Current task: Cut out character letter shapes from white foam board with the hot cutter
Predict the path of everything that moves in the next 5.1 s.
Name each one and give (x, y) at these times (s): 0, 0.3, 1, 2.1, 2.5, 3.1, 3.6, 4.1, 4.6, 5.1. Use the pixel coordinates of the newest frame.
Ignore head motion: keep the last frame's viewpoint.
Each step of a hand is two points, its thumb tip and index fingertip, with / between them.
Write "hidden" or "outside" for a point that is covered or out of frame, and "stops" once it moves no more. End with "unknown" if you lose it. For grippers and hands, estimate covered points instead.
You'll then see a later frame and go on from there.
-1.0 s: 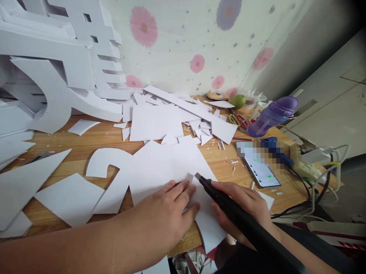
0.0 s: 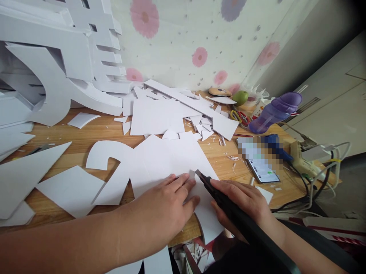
black handheld cutter: (245, 221) (247, 225) (256, 238) (270, 271) outside outside outside (281, 207) (280, 201) (278, 200)
left hand: (187, 211)/(196, 199) (188, 213)/(196, 199) (184, 218)/(195, 200) (185, 216)/(196, 200) (185, 216)/(195, 201) (183, 215)/(196, 200) (183, 209)/(196, 198) (189, 213)/(198, 200) (188, 213)/(198, 200) (188, 216)/(198, 203)
right hand: (219, 201)/(210, 184) (220, 204)/(211, 187) (226, 213)/(215, 195) (243, 246)/(230, 220) (253, 265)/(238, 235) outside/(250, 265) (345, 231)/(349, 235) (295, 209)/(276, 205) (295, 205)/(281, 202) (292, 204)/(273, 198)

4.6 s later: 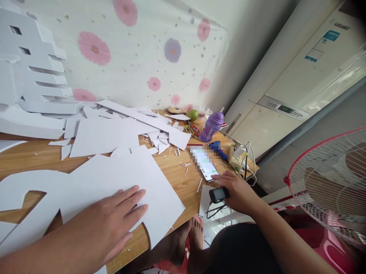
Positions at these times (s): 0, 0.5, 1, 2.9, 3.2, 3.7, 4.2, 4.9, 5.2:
black handheld cutter: (220, 194) (218, 194) (218, 194) (213, 191) (214, 191) (215, 191) stops
large notched white foam board: (103, 183) (103, 183) (103, 183) hidden (141, 181) (135, 172) (136, 170) stops
left hand: (138, 230)/(150, 213) (138, 234)/(150, 216) (135, 244)/(151, 227) unknown
right hand: (228, 194)/(220, 195) (226, 193)/(215, 193) (225, 192)/(213, 191) (221, 190)/(213, 193) (221, 191)/(211, 192) unknown

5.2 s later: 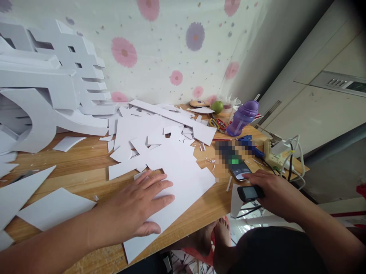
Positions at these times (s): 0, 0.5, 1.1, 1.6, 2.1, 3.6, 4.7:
left hand: (157, 227)/(173, 202) (160, 231)/(173, 204) (159, 230)/(173, 206) (162, 223)/(171, 213) stops

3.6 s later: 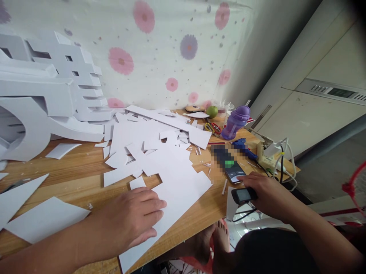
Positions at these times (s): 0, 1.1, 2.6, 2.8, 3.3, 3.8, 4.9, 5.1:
black handheld cutter: (244, 195) (244, 194) (243, 195) (243, 195) (243, 194) (243, 195) (287, 197) (257, 207)
left hand: (158, 226)/(166, 220) (158, 226)/(166, 220) (158, 227)/(166, 220) (158, 226)/(166, 220) (158, 226)/(165, 220) (158, 226)/(165, 220) (157, 231)/(162, 222) (156, 234)/(164, 217)
right hand: (254, 193)/(238, 193) (253, 194)/(238, 194) (255, 193)/(239, 193) (255, 194)/(238, 192) (253, 193)/(236, 191) (257, 194)/(237, 191) (267, 184)/(261, 181) (228, 197)/(223, 181)

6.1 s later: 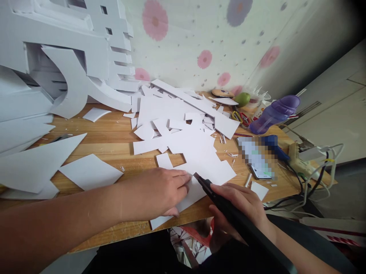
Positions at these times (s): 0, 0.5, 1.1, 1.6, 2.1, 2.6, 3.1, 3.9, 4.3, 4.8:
black handheld cutter: (242, 221) (239, 228) (247, 242) (256, 251) (260, 258) (314, 272) (280, 196) (273, 195) (270, 194) (269, 194)
left hand: (177, 215)/(183, 192) (177, 220)/(185, 192) (176, 216)/(186, 190) (176, 213)/(186, 191) (177, 212)/(189, 191) (175, 211)/(190, 190) (185, 214)/(195, 191) (184, 213)/(196, 190) (184, 213)/(194, 190) (185, 216)/(195, 192)
right hand: (215, 204)/(210, 188) (215, 209)/(208, 190) (223, 219)/(213, 201) (228, 227)/(217, 208) (234, 237)/(223, 218) (273, 241)/(270, 223) (288, 199)/(268, 188) (286, 200)/(268, 191) stops

